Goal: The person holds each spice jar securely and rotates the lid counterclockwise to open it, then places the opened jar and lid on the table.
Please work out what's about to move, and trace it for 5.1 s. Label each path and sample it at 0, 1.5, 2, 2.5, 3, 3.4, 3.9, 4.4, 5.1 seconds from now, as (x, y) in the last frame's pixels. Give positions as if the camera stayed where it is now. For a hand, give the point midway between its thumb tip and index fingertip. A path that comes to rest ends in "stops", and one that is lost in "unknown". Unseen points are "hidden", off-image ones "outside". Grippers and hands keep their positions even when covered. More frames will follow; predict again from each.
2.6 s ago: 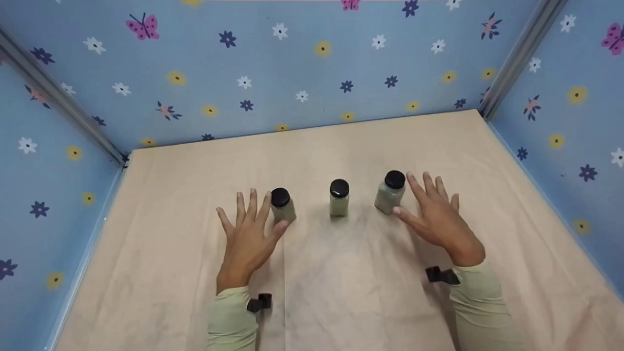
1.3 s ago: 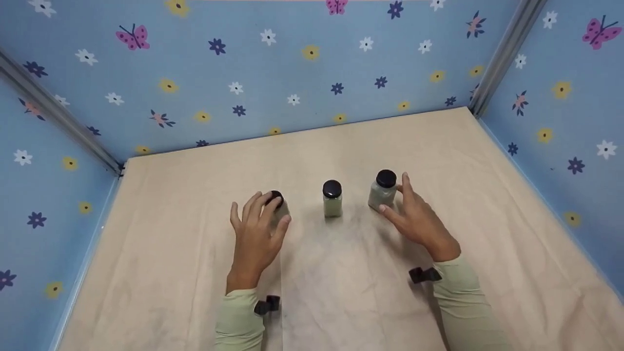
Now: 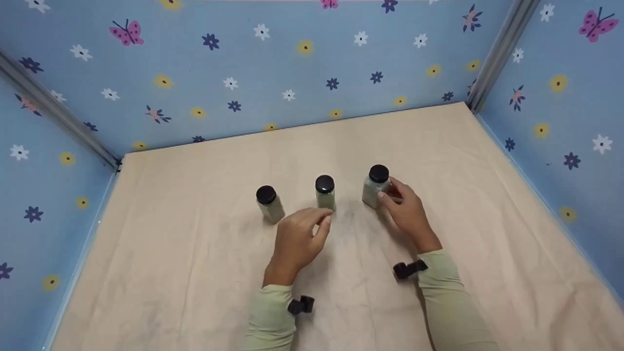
left hand: (324, 211) (360, 181) (364, 170) (365, 164) (370, 164) (370, 166) (368, 167) (367, 170) (369, 164)

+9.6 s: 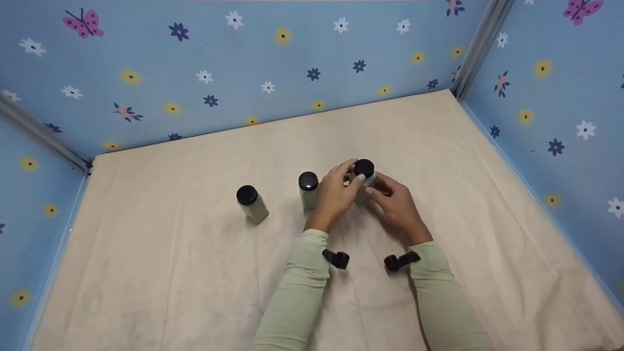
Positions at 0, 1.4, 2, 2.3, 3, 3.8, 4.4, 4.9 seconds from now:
black lid of the wide spice jar: (364, 168) (364, 168) (363, 167) (362, 167) (364, 161) (354, 171) (362, 186) (369, 196)
left hand: (353, 162) (351, 161) (356, 160) (356, 161) (356, 157) (348, 167) (357, 181) (361, 190)

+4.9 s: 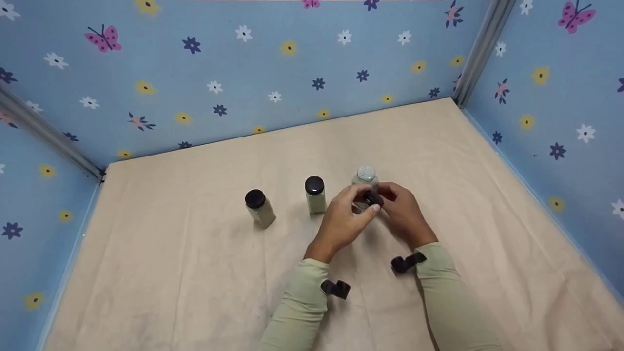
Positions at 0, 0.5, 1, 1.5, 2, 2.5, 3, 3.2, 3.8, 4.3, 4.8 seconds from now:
black lid of the wide spice jar: (373, 199) (376, 211) (376, 214) (376, 221) (376, 230) (379, 239) stops
left hand: (366, 193) (374, 206) (375, 208) (373, 215) (375, 226) (377, 234) (380, 238) (382, 239) (381, 237) (361, 223) (338, 211)

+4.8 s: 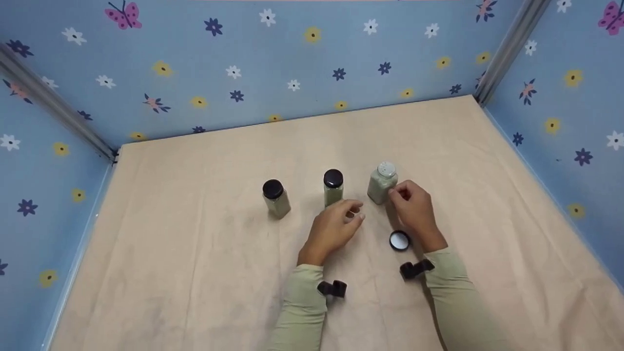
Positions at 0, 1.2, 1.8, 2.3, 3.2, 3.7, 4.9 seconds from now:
left hand: (355, 206) (324, 194) (322, 196) (320, 195) (318, 187) stops
right hand: (385, 188) (342, 194) (338, 194) (336, 189) stops

